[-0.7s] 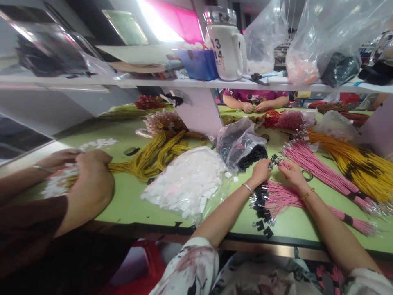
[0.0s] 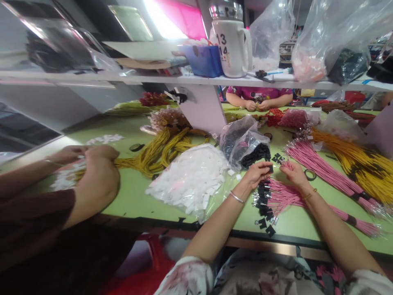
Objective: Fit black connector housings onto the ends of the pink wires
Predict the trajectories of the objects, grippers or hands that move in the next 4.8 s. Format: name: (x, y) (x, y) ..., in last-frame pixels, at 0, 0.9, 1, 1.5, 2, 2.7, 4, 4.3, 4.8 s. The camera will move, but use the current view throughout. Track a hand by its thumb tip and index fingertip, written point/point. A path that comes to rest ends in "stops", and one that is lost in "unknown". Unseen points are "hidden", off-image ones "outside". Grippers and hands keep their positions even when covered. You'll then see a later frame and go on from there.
black connector housing: hidden hidden hidden hidden hidden hidden (280, 161) (276, 161) (272, 167)
left hand: (272, 170)/(272, 165) (271, 171)/(272, 165) (274, 173)/(274, 167) (271, 167)/(274, 166) (272, 165)/(276, 160) (273, 167)/(274, 164) (280, 165)/(281, 163) (278, 166)/(279, 162) (275, 166)/(274, 162)

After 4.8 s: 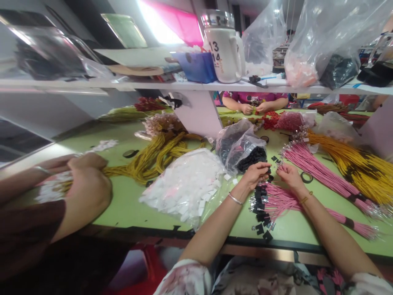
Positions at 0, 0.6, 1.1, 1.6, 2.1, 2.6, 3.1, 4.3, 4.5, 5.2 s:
small bunch of pink wires: (281, 167) (281, 169) (278, 171) (288, 164) (286, 166) (284, 167) (282, 167) stops
right hand: (276, 170)/(282, 174) (277, 172)/(283, 176) (275, 173)/(279, 178) (284, 164)/(287, 166) (280, 166)/(286, 172) (278, 168)/(283, 173) stops

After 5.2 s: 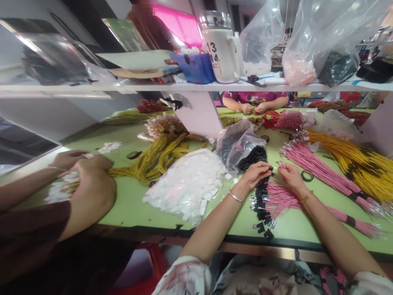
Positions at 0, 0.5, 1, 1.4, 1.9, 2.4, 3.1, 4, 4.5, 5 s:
small bunch of pink wires: (281, 167) (280, 168) (277, 171) (277, 170) (276, 173) (276, 170) (277, 168) (276, 168) (274, 169) (277, 166)
black connector housing: hidden hidden hidden hidden hidden (262, 166) (267, 171) (268, 171) (269, 172) hidden
left hand: (270, 169)/(270, 167) (270, 174)/(268, 167) (268, 172)/(268, 170) (268, 174)/(268, 171) (271, 176)/(268, 176) (262, 170)/(263, 168) (269, 173)/(267, 168) (268, 172)/(269, 169) (265, 176)/(267, 175) (269, 166)/(268, 163)
right hand: (277, 168)/(282, 174) (276, 171)/(282, 175) (275, 175)/(281, 180) (275, 174)/(280, 179) (272, 177)/(277, 181) (273, 171)/(277, 175) (273, 170)/(280, 175) (273, 170)/(279, 177) (273, 169)/(278, 176) (273, 169)/(278, 171)

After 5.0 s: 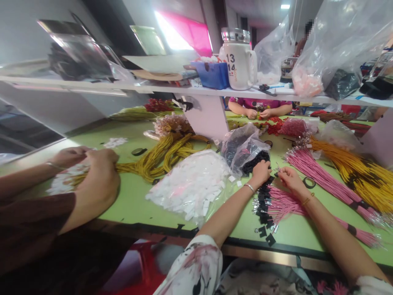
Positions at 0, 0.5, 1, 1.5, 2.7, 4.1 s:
small bunch of pink wires: (281, 171) (280, 172) (279, 173) (276, 176) (274, 170) (273, 175)
black connector housing: (269, 166) (269, 171) (270, 177) (270, 178) hidden hidden
left hand: (272, 171)/(271, 168) (269, 175)/(270, 170) (269, 178)/(267, 172) (269, 180)/(269, 175) (265, 170)/(267, 168) (266, 179)/(268, 176)
right hand: (277, 173)/(281, 176) (277, 174)/(282, 177) (276, 175)/(281, 180) (274, 179)/(277, 183) (272, 171)/(276, 176) (269, 176)/(274, 182)

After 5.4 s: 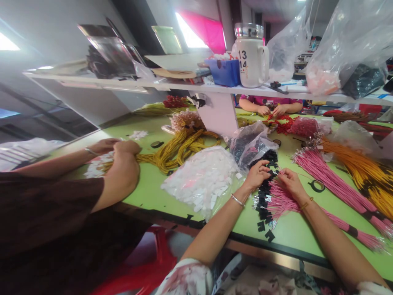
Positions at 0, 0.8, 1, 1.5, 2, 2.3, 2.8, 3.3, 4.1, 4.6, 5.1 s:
black connector housing: (270, 170) (273, 173) (272, 173) (273, 176) (273, 177) (273, 177) hidden hidden hidden hidden hidden
black connector housing: hidden hidden hidden hidden hidden hidden hidden (268, 167) (271, 169) (274, 173) (275, 175)
left hand: (271, 176)/(270, 164) (273, 177)/(270, 172) (273, 179)/(272, 170) (275, 182)/(273, 174) (274, 182)/(272, 175) (274, 182)/(273, 178) (267, 169)/(269, 168) (264, 171)/(270, 168) (272, 169)/(271, 168) (275, 175)/(274, 171) (276, 176)/(277, 173)

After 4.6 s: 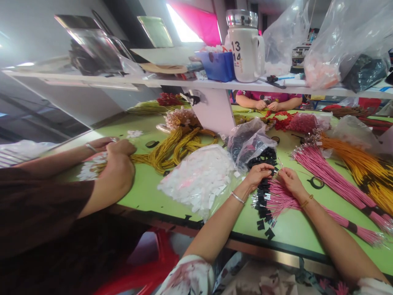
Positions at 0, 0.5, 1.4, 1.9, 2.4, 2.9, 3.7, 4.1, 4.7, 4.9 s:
black connector housing: hidden hidden hidden hidden hidden (258, 166) (270, 173) (271, 174) (272, 176) hidden
right hand: (278, 170)/(282, 178) (277, 173)/(280, 179) (280, 171)/(281, 174) (277, 173)/(282, 176) (278, 170)/(281, 173) (276, 171)/(279, 175) (276, 172)/(280, 177) (275, 176)/(279, 179) (274, 178)/(278, 182) (277, 173)/(279, 175)

